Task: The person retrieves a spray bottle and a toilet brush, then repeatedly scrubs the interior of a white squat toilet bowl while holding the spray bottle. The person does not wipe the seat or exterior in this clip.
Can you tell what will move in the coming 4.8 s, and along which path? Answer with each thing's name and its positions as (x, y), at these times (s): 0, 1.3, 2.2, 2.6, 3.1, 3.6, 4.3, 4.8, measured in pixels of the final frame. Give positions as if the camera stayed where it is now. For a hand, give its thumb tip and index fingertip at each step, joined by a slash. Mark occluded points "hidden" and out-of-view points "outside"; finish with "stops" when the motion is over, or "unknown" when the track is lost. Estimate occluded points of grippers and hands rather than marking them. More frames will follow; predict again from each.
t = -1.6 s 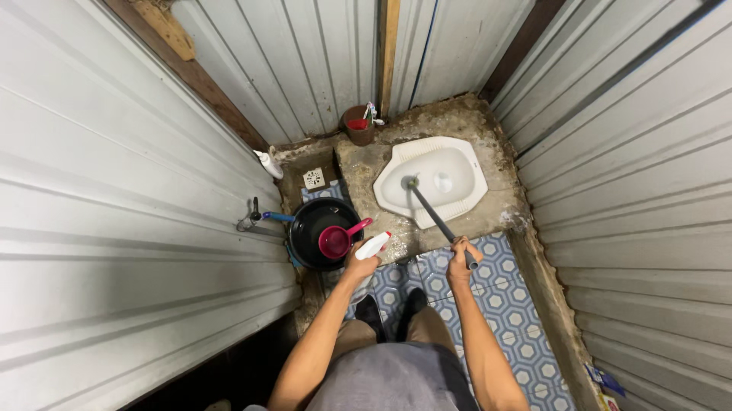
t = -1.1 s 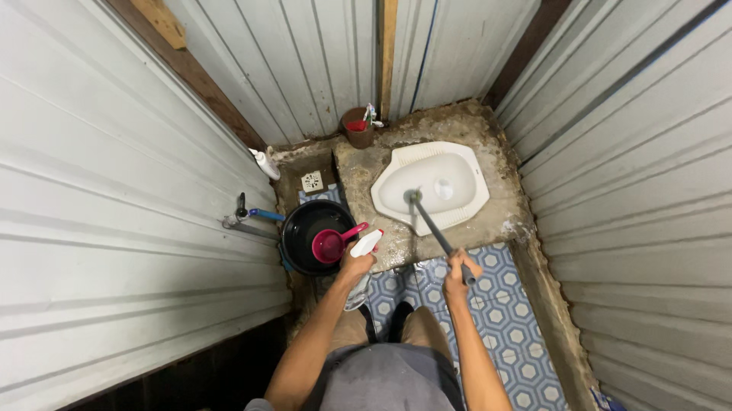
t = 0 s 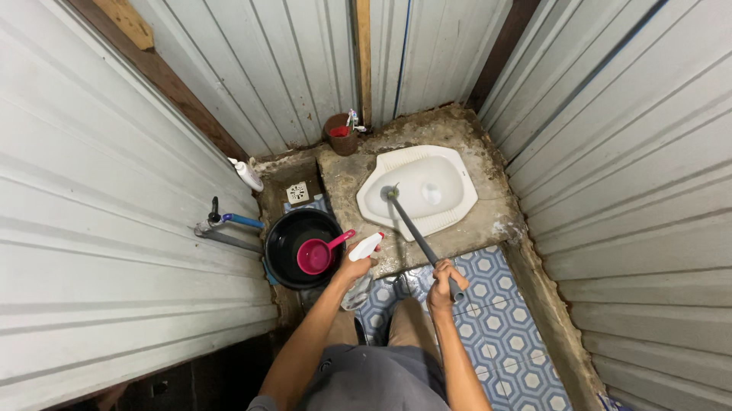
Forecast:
spray bottle with white head and red nozzle: (360, 266) (330, 249) (328, 244) (328, 245) (328, 246) (339, 239) (373, 247) (369, 247)
long gray toilet brush: (421, 242) (397, 235) (394, 238) (392, 237) (393, 233) (409, 217) (429, 198) (431, 184)
left hand: (376, 263)/(377, 245) (343, 242)/(345, 232) (341, 236)/(343, 224) (343, 235)/(344, 223) (342, 239)/(343, 227) (353, 232)/(355, 216) (383, 238)/(379, 224) (381, 233)/(376, 218)
right hand: (438, 268)/(438, 279) (408, 262)/(404, 273) (407, 270)/(405, 280) (406, 262)/(403, 274) (407, 258)/(405, 271) (417, 237)/(420, 247) (448, 209)/(457, 220) (450, 191)/(457, 200)

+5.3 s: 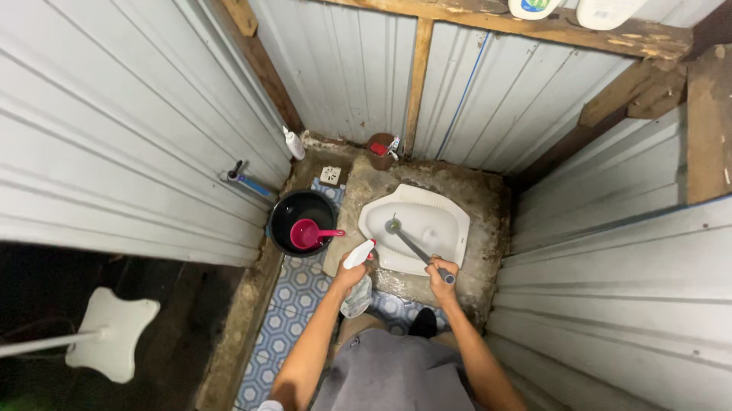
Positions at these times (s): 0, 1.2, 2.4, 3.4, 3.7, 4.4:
spray bottle with white head and red nozzle: (357, 277) (338, 318) (388, 335) (380, 344) stops
long gray toilet brush: (417, 251) (438, 279) (449, 261) (469, 274) (437, 275) (432, 271)
left hand: (369, 269)/(372, 257) (351, 317)/(351, 305) (400, 331)/(399, 313) (392, 335)/(388, 317) stops
right hand: (427, 268)/(435, 276) (465, 271)/(473, 289) (463, 244)/(468, 257) (466, 255)/(475, 267) (441, 260)/(448, 270) (436, 253)/(444, 264)

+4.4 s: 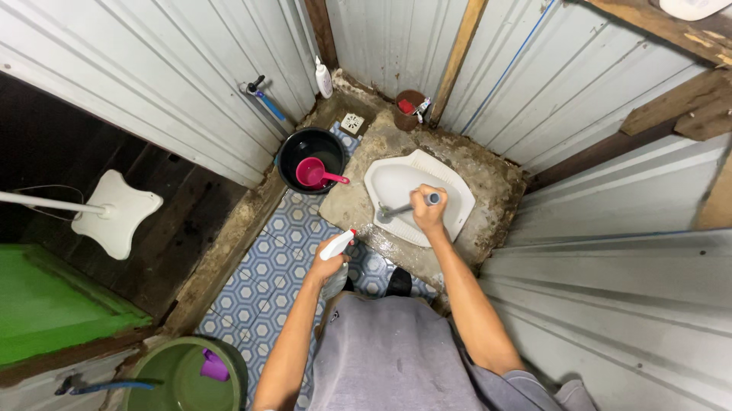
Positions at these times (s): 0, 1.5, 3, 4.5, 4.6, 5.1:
spray bottle with white head and red nozzle: (336, 261) (304, 220) (340, 263) (347, 259) stops
long gray toilet brush: (406, 208) (413, 204) (431, 217) (425, 207) (417, 202) (432, 210)
left hand: (349, 261)/(350, 245) (317, 222)/(323, 208) (350, 257)/(352, 240) (355, 249)/(363, 240) stops
right hand: (416, 192)/(420, 205) (436, 184)/(432, 199) (427, 193)/(437, 206) (416, 193)/(425, 201) (415, 189)/(424, 198) (423, 194)/(432, 205)

